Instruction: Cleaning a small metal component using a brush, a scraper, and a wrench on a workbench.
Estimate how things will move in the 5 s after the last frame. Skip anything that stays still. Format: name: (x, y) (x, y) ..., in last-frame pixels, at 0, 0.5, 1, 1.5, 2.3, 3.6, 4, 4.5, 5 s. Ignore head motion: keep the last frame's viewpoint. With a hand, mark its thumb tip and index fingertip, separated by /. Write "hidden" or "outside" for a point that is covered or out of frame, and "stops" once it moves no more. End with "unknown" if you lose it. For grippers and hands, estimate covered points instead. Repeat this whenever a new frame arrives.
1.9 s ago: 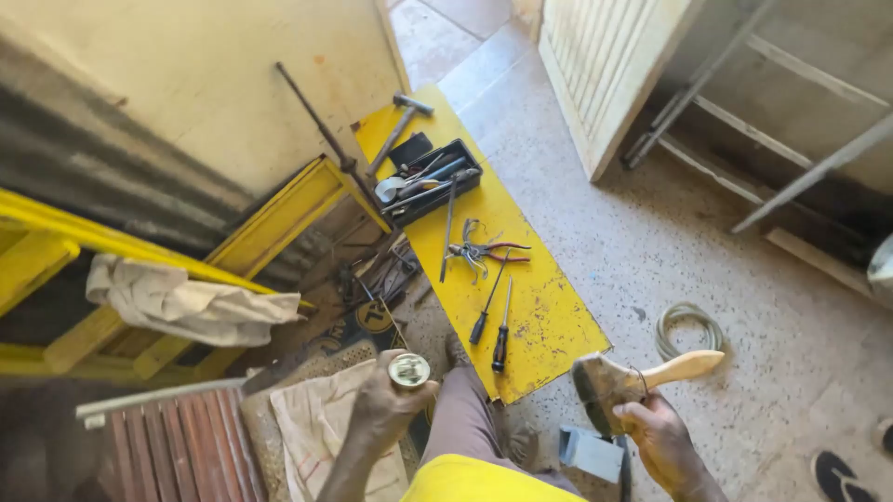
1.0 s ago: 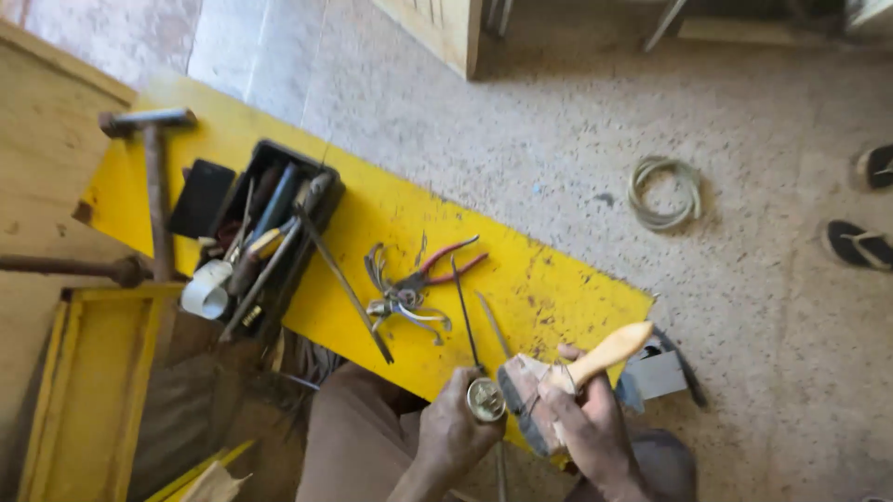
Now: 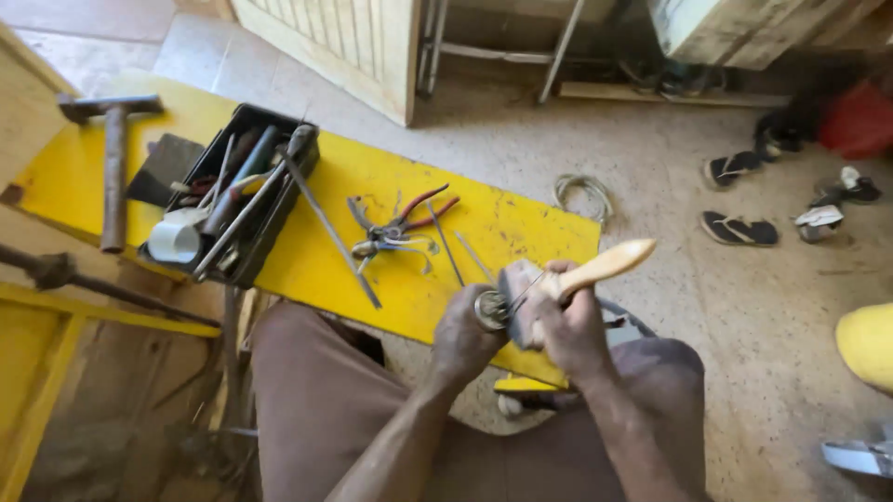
wooden-handled paintbrush: (553, 290) (561, 311) (551, 311) (554, 311) (592, 325) (557, 330) (525, 327) (528, 307) (527, 309)
left hand: (509, 331)/(495, 295) (500, 319)/(488, 287) (504, 337)/(492, 301) (502, 340)/(493, 302) (498, 324)/(476, 287) (499, 349)/(497, 311) (487, 330)/(487, 302) (479, 329)/(483, 310) (481, 326)/(476, 311)
right hand: (541, 292)/(556, 265) (533, 316)/(556, 294) (527, 317)/(545, 290) (543, 318)/(551, 292) (575, 325)/(594, 306) (529, 342)/(539, 316) (507, 340)/(516, 309) (504, 317)/(518, 304) (505, 317)/(522, 302)

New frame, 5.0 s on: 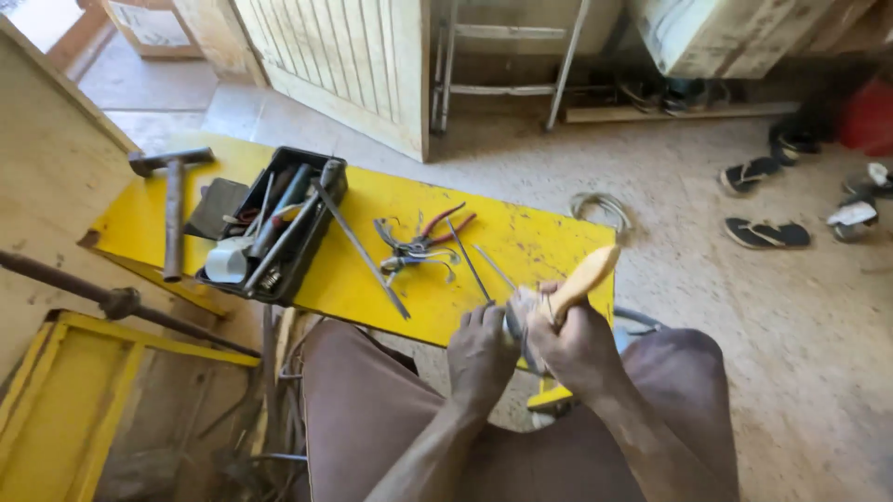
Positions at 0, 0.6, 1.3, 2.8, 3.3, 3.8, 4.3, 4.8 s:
cylindrical metal capacitor: (507, 326) (498, 320) (501, 320) (497, 318) (499, 319) (507, 321) (514, 335) (525, 348)
wooden-handled paintbrush: (550, 305) (542, 316) (548, 331) (558, 330) (570, 335) (601, 319) (572, 325) (569, 329)
left hand: (509, 333)/(503, 318) (502, 324)/(493, 316) (503, 314)/(495, 305) (529, 341)/(508, 319) (524, 344)/(503, 318) (534, 342)/(517, 319) (546, 358)/(535, 318) (541, 379)/(540, 336)
right hand: (529, 313)/(545, 301) (522, 331)/(527, 318) (533, 345)/(532, 323) (555, 336)/(559, 321) (557, 334)/(563, 319) (584, 320)/(590, 299) (551, 334)/(562, 309) (555, 337)/(554, 313)

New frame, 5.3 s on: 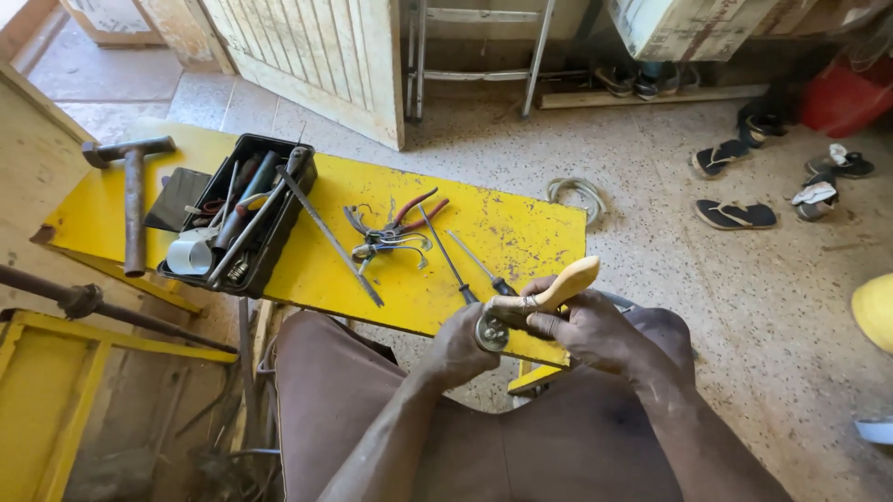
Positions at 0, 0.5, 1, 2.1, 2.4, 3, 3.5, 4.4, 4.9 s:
cylindrical metal capacitor: (491, 332) (469, 301) (473, 311) (487, 324) (493, 335) (485, 330) (496, 341) (463, 306) (473, 315)
wooden-handled paintbrush: (539, 301) (567, 289) (541, 318) (529, 301) (547, 315) (553, 314) (556, 304) (583, 308) (557, 319)
left hand: (495, 367)/(496, 326) (490, 323)/(467, 289) (493, 328)/(470, 298) (502, 347)/(493, 310) (505, 356)/(501, 315) (500, 353)/(496, 314) (502, 360)/(501, 324) (489, 326)/(472, 292) (497, 327)/(486, 292)
right hand: (532, 318)/(521, 296) (543, 308)/(557, 288) (512, 326)/(528, 314) (511, 312)/(524, 309) (539, 322)/(536, 299) (541, 329)/(536, 309) (540, 323)/(534, 301) (559, 312)/(567, 319) (534, 323)/(544, 302)

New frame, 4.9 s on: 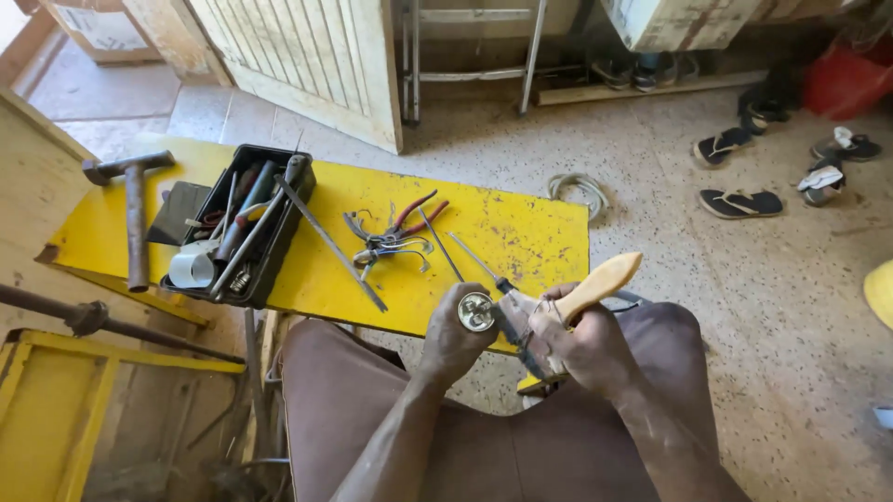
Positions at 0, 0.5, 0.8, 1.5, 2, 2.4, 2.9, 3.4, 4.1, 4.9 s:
wooden-handled paintbrush: (561, 311) (544, 303) (553, 298) (531, 308) (528, 311) (524, 309) (511, 313) (510, 323) (549, 314) (565, 315)
right hand: (538, 316)/(547, 295) (524, 319)/(538, 297) (536, 298)/(548, 287) (509, 313)/(516, 293) (515, 319)/(520, 295) (506, 318)/(507, 293) (499, 326)/(504, 313) (501, 329)/(494, 313) (535, 314)/(540, 305) (543, 322)/(547, 303)

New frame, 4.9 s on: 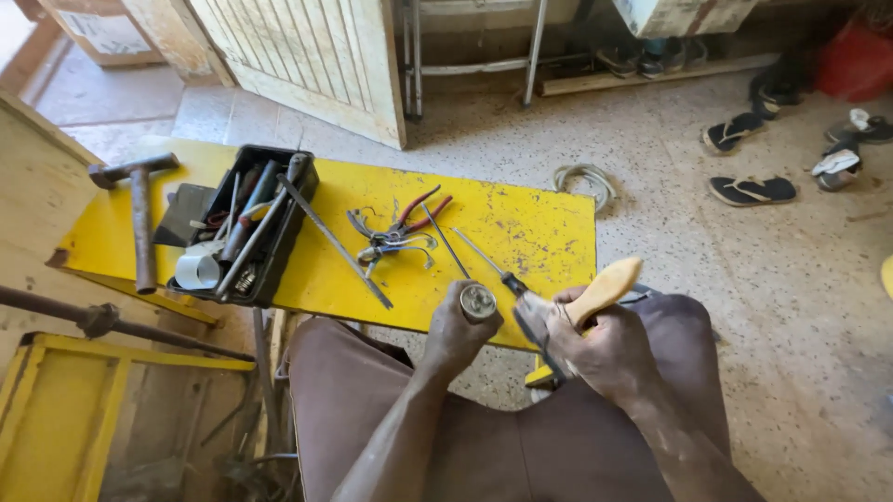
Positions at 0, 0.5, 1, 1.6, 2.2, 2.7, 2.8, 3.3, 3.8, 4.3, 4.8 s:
cylindrical metal capacitor: (477, 301) (481, 316) (485, 314) (479, 304) (472, 318) (478, 316) (483, 320) (489, 323) (483, 314) (487, 316) (494, 323)
wooden-handled paintbrush: (572, 314) (517, 324) (524, 317) (521, 323) (561, 315) (564, 324) (566, 323) (563, 324) (557, 334) (561, 338) (549, 335)
left hand: (502, 321)/(483, 290) (507, 332)/(482, 306) (486, 322)/(480, 304) (479, 317)/(474, 301) (446, 277)/(482, 298) (463, 289)/(498, 303) (489, 302)/(501, 294) (516, 352)/(508, 312) (496, 331)/(492, 300) (495, 320)/(500, 294) (488, 321)/(504, 299)
right hand: (549, 321)/(553, 301) (508, 332)/(509, 308) (503, 328)/(514, 304) (506, 333)/(512, 313) (546, 313)/(551, 301) (554, 318)/(556, 307) (555, 315)/(560, 304) (541, 326)/(552, 310) (541, 333)/(549, 320) (546, 334)/(555, 320) (538, 334)/(543, 322)

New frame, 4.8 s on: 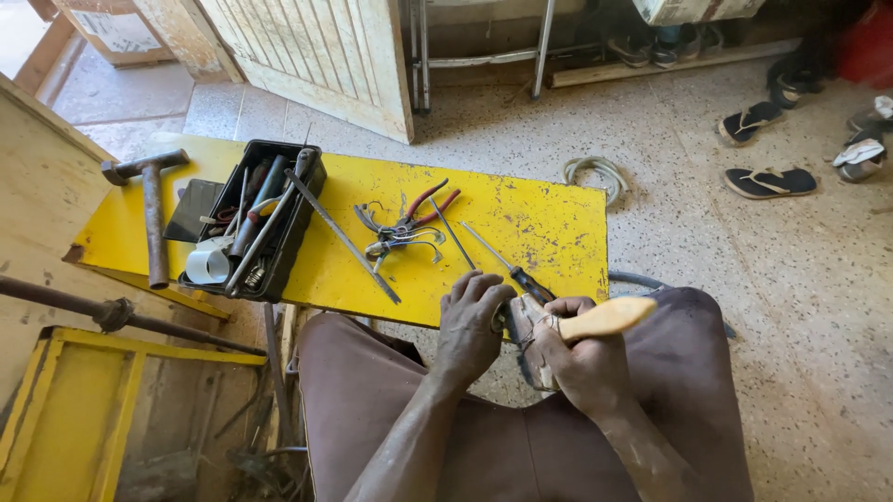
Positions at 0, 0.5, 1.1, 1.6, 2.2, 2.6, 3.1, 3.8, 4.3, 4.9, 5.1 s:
cylindrical metal capacitor: (501, 317) (486, 305) (469, 291) (491, 305) (480, 313) (470, 310) (468, 312) (494, 334) (481, 326) (476, 318) (472, 318)
wooden-handled paintbrush: (557, 329) (542, 319) (568, 336) (528, 347) (593, 306) (592, 306) (578, 307) (572, 301) (575, 316) (577, 324) (590, 305)
left hand: (496, 314)/(512, 292) (498, 324)/(501, 293) (471, 304)/(461, 281) (498, 319)/(491, 295) (458, 274)/(472, 294) (436, 281)/(487, 289) (440, 280)/(469, 292) (471, 289)/(514, 309) (462, 287)/(492, 295) (456, 284)/(479, 290) (452, 283)/(470, 292)
right hand: (546, 328)/(550, 316) (523, 321)/(533, 302) (545, 327)/(546, 327) (519, 349)/(519, 329) (583, 298)/(599, 292) (586, 296)/(601, 289) (572, 299)/(576, 290) (559, 300)/(572, 285) (564, 312)/(574, 299) (571, 316)/(578, 308) (587, 295)/(593, 294)

